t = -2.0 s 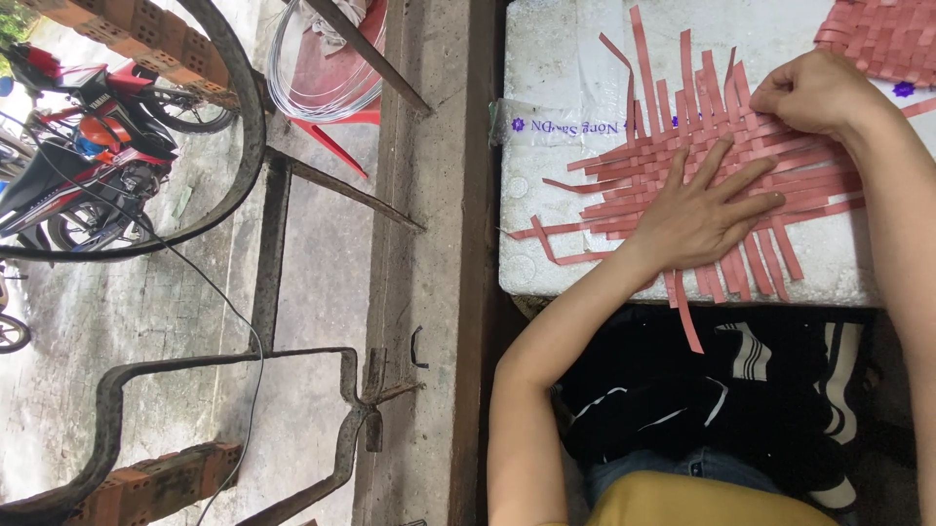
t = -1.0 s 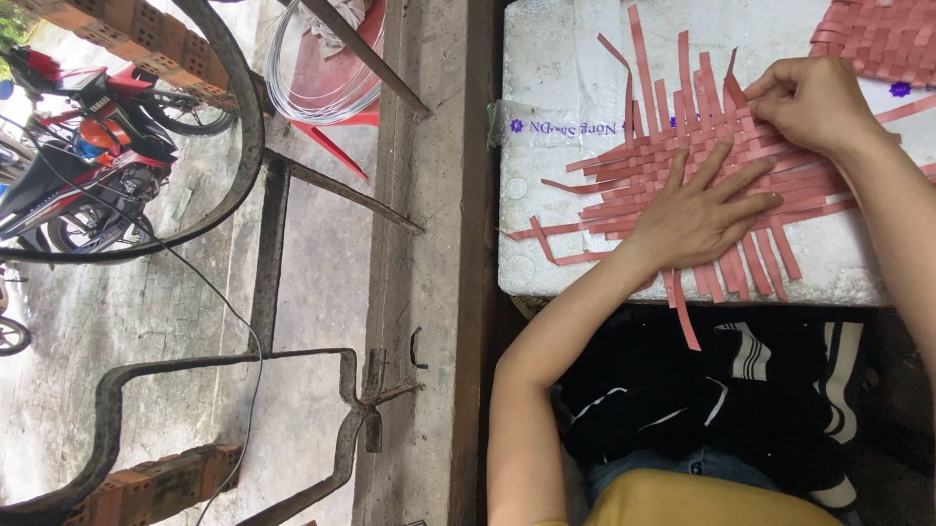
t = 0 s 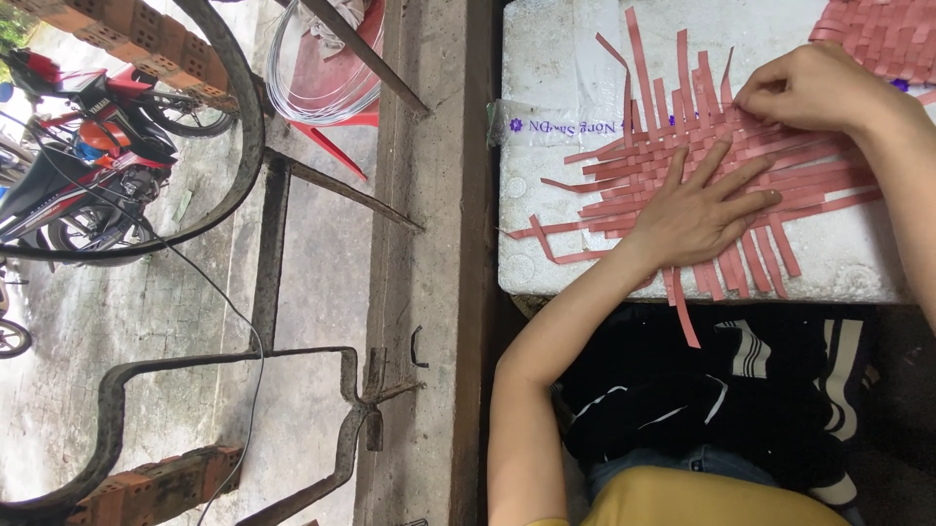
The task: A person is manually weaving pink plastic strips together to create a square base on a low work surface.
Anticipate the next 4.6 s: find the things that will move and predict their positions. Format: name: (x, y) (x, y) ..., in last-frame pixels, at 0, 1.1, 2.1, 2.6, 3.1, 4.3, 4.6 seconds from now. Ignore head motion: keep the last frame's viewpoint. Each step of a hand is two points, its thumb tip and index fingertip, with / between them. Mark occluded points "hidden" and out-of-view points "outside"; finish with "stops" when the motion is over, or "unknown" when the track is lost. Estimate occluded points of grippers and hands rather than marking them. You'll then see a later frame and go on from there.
left hand: (758, 224)/(782, 194) (757, 224)/(784, 193) (758, 221)/(783, 195) (758, 222)/(783, 195) (761, 222)/(785, 193) (716, 157)/(723, 138) (692, 124)/(682, 118)
right hand: (755, 96)/(751, 114) (722, 122)/(745, 114) (738, 112)/(748, 118) stops

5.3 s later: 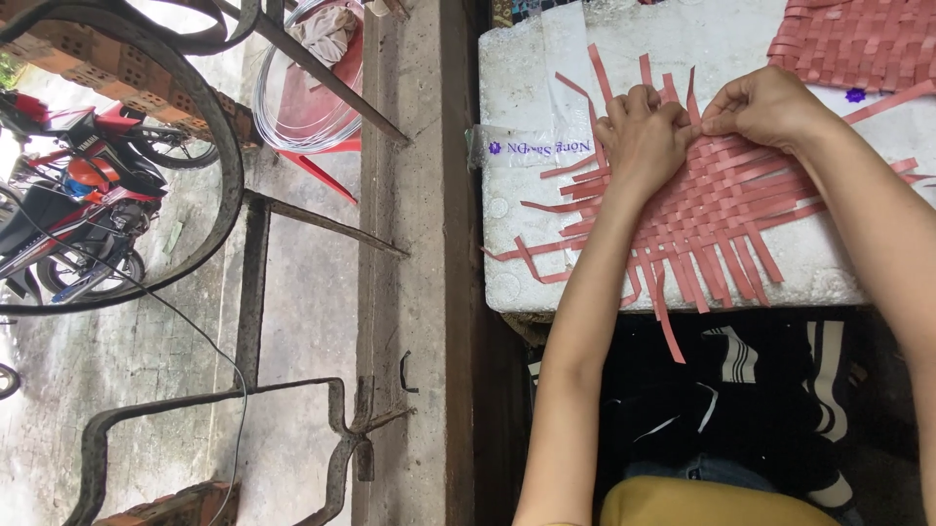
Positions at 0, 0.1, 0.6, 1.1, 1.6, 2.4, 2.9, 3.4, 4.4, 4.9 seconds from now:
left hand: (702, 124)/(683, 131) (704, 125)/(688, 133) (709, 132)/(690, 148) (691, 136)/(684, 146) (694, 126)/(683, 147) (678, 139)/(666, 142) (673, 150)/(664, 161) (675, 136)/(670, 136) (685, 148)/(683, 154) (681, 163)/(681, 161)
right hand: (702, 129)/(706, 122) (701, 131)/(704, 121) (709, 130)/(709, 121) (709, 129)/(719, 138) (704, 127)/(706, 129) stops

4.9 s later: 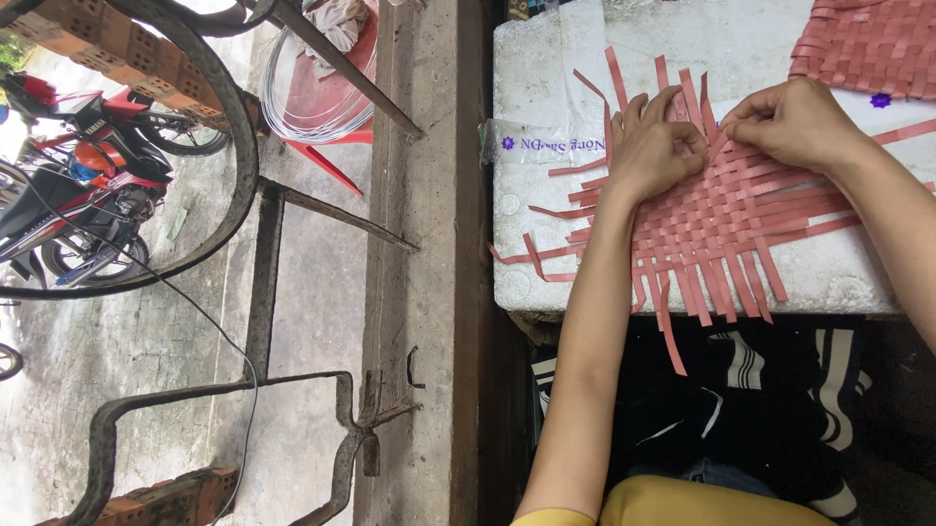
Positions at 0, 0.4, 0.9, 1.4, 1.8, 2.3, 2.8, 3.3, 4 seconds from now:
left hand: (703, 163)/(702, 160) (718, 161)/(701, 158) (710, 157)/(707, 155) (716, 156)/(715, 150) (723, 162)/(721, 155) (725, 165)/(712, 175) (729, 142)/(719, 117) (723, 141)/(720, 134) (719, 137)/(711, 143)
right hand: (728, 129)/(725, 130) (729, 126)/(724, 132) (728, 125)/(724, 127) (729, 129)/(723, 123) (731, 128)/(723, 120) (719, 140)/(721, 124) (721, 133)/(725, 116) (716, 145)/(739, 125) (722, 143)/(730, 141)

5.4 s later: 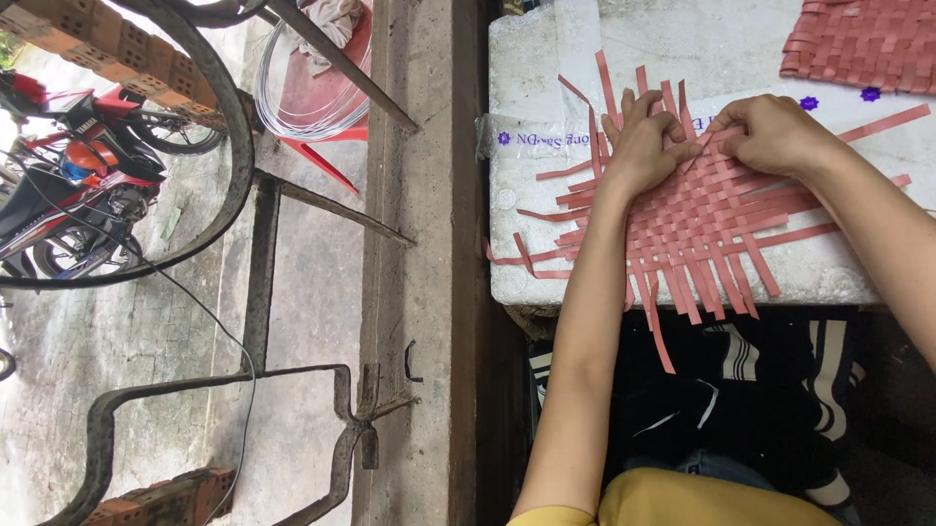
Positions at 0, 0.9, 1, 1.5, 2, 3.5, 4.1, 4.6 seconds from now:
left hand: (700, 146)/(677, 150) (702, 151)/(688, 164) (706, 150)/(691, 162) (714, 157)/(703, 157) (707, 151)/(708, 145) (724, 150)/(724, 131) (734, 148)/(730, 128) (732, 145)/(727, 138)
right hand: (724, 143)/(709, 141) (736, 127)/(737, 121) (728, 139)/(735, 134) (752, 155)/(758, 161) (737, 155)/(759, 162) (748, 191)/(742, 187) (724, 201)/(727, 202) (743, 138)/(758, 140)

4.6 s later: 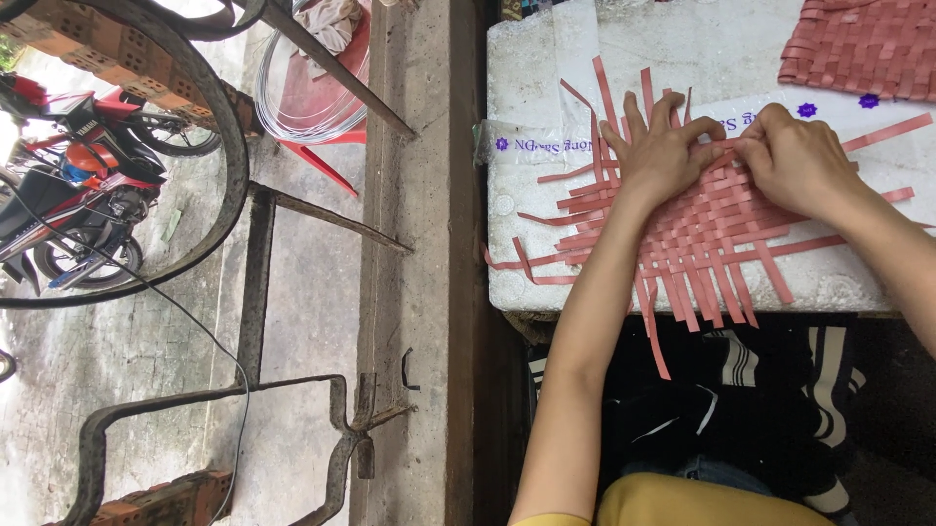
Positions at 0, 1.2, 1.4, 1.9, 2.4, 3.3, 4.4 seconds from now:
left hand: (727, 147)/(723, 140) (708, 150)/(711, 148) (710, 151)/(709, 152) (717, 143)/(712, 146) (708, 150)/(709, 152) stops
right hand: (738, 140)/(753, 142) (745, 161)/(743, 128) (731, 181)/(744, 173) (743, 176)/(721, 174) (799, 247)/(807, 254) (780, 260)/(785, 246) (695, 265)/(720, 260)

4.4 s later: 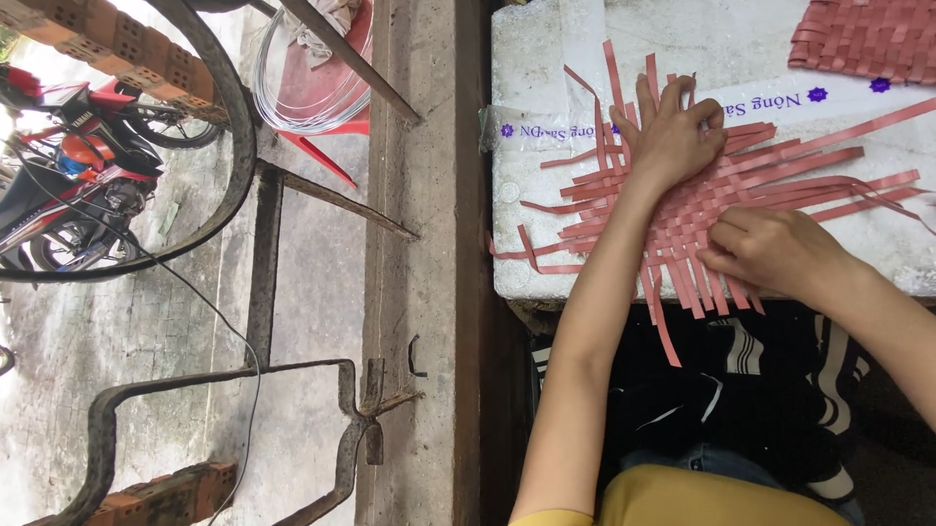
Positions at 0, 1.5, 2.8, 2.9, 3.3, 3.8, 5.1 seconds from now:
right hand: (703, 251)/(729, 246) (756, 209)/(762, 190) (738, 200)/(734, 194) (748, 179)/(736, 159) (723, 202)/(721, 159) (736, 173)/(720, 157) (715, 129)/(731, 130)

